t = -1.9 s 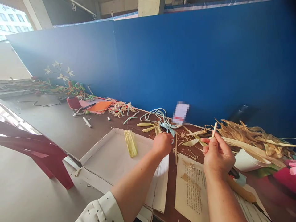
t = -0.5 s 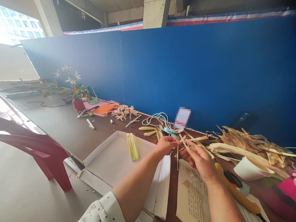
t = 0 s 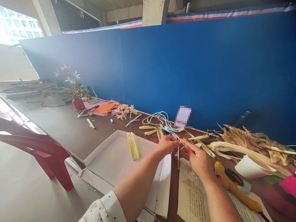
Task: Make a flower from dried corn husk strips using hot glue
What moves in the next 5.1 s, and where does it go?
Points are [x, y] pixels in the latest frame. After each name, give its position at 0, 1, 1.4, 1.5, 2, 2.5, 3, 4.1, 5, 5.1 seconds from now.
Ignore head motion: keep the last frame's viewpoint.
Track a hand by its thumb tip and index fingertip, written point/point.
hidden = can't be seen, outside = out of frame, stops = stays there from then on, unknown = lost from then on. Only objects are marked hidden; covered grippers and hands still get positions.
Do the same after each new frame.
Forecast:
narrow folded corn husk strip: [181, 141] [191, 136] [179, 141] [180, 142] [179, 142] [196, 137] [196, 138] [214, 135] stops
left hand: [180, 144]/[177, 144] [182, 144]/[178, 145] [180, 143]/[178, 144] [181, 143]/[178, 144] [182, 142]/[178, 144] [182, 143]/[177, 145] [180, 144]/[179, 145] [189, 163]/[191, 164] [183, 159]/[185, 162] [183, 159]/[185, 161]
right hand: [185, 146]/[182, 140] [193, 143]/[192, 137] [183, 146]/[180, 141] [183, 146]/[181, 141] [183, 146]/[180, 140] [196, 143]/[195, 137] [197, 143]/[198, 138] [212, 142]/[214, 135] stops

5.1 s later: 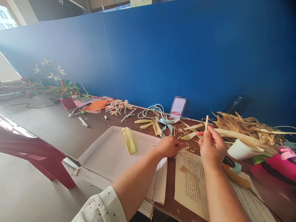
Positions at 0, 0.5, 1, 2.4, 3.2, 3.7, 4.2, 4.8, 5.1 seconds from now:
narrow folded corn husk strip: [207, 122] [207, 122] [206, 122] [204, 123] [171, 124] [183, 132] [183, 136] stops
small corn husk scrap: hidden hidden [184, 147] [181, 131] hidden hidden hidden hidden hidden
left hand: [179, 148]/[181, 150] [178, 146]/[179, 148] [183, 152]/[183, 152] [182, 134]/[183, 129] [173, 125]/[172, 122] [183, 135]/[183, 129] [183, 139]/[182, 137] stops
right hand: [206, 129]/[206, 122] [206, 129]/[207, 123] [205, 129]/[207, 122] [199, 132]/[203, 124] [179, 135]/[179, 130] [184, 132]/[182, 133] unknown

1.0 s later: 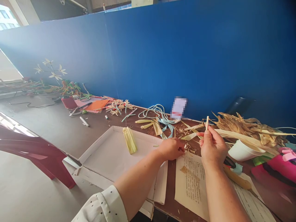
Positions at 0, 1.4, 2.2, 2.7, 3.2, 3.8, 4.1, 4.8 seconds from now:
narrow folded corn husk strip: [207, 123] [205, 124] [171, 124] [183, 132] [184, 136] stops
small corn husk scrap: [185, 147] [182, 131] hidden hidden hidden hidden hidden hidden
left hand: [183, 152]/[184, 153] [183, 134]/[184, 129] [173, 125]/[173, 122] [184, 135]/[184, 129] [184, 139]/[183, 138] [183, 140]/[181, 140] [185, 140]/[182, 139] [185, 140]/[183, 138]
right hand: [206, 130]/[208, 123] [200, 132]/[204, 124] [180, 135]/[179, 130] [185, 132]/[182, 134] unknown

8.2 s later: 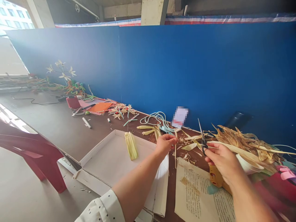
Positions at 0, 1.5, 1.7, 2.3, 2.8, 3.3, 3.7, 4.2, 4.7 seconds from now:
black-handled scissors: [203, 141] [179, 153] stops
right hand: [202, 148]/[206, 144] [179, 153]/[176, 149] [179, 153]/[176, 149] [177, 154]/[175, 149] stops

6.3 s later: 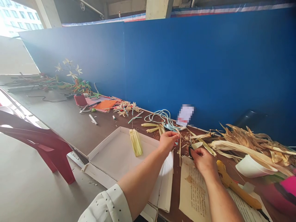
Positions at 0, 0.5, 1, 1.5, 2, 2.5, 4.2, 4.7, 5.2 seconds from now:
narrow folded corn husk strip: [179, 133] [179, 134] [179, 134] [181, 134] [186, 138] [192, 145] [191, 143] [192, 146] [193, 146]
black-handled scissors: [191, 148] [190, 148] [181, 146] [181, 149] [186, 155] stops
left hand: [182, 134]/[179, 137] [182, 134]/[179, 137] [181, 134]/[179, 137] [183, 135]/[181, 138] [189, 140]/[185, 141] [195, 149]/[190, 148] [192, 149]/[190, 143] [185, 136]/[183, 135] [166, 141]/[167, 143]
right hand: [188, 148]/[192, 154] [189, 148]/[191, 150] [185, 149]/[183, 147] [183, 151]/[182, 150] [191, 143]/[189, 143] [192, 144]/[191, 144] [191, 144]/[191, 145] [194, 144]/[193, 146] [193, 145]/[192, 147]

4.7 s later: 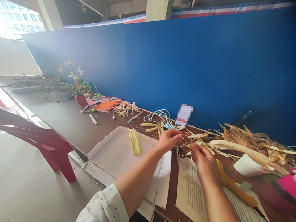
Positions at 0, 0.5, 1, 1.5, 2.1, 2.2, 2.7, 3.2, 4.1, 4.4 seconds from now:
narrow folded corn husk strip: [190, 145] [190, 145] [189, 145] [190, 144] [193, 142] [195, 142] [194, 143] [193, 143] [197, 144] [197, 145]
left hand: [183, 135]/[181, 134] [164, 140]/[165, 142] [161, 150]/[162, 148] [159, 147]/[163, 147] [191, 143]/[188, 141] [195, 144]/[190, 142] [196, 145]/[190, 144] [195, 145]/[189, 144] [196, 148]/[192, 149] [197, 148]/[192, 150]
right hand: [192, 143]/[191, 145] [191, 144]/[190, 146] [190, 145]/[189, 145] [191, 144]/[191, 146] [196, 143]/[195, 143] [197, 143]/[196, 143] [195, 143]/[194, 143] [194, 143]/[194, 145] [198, 143]/[198, 141] [198, 143]/[197, 141]

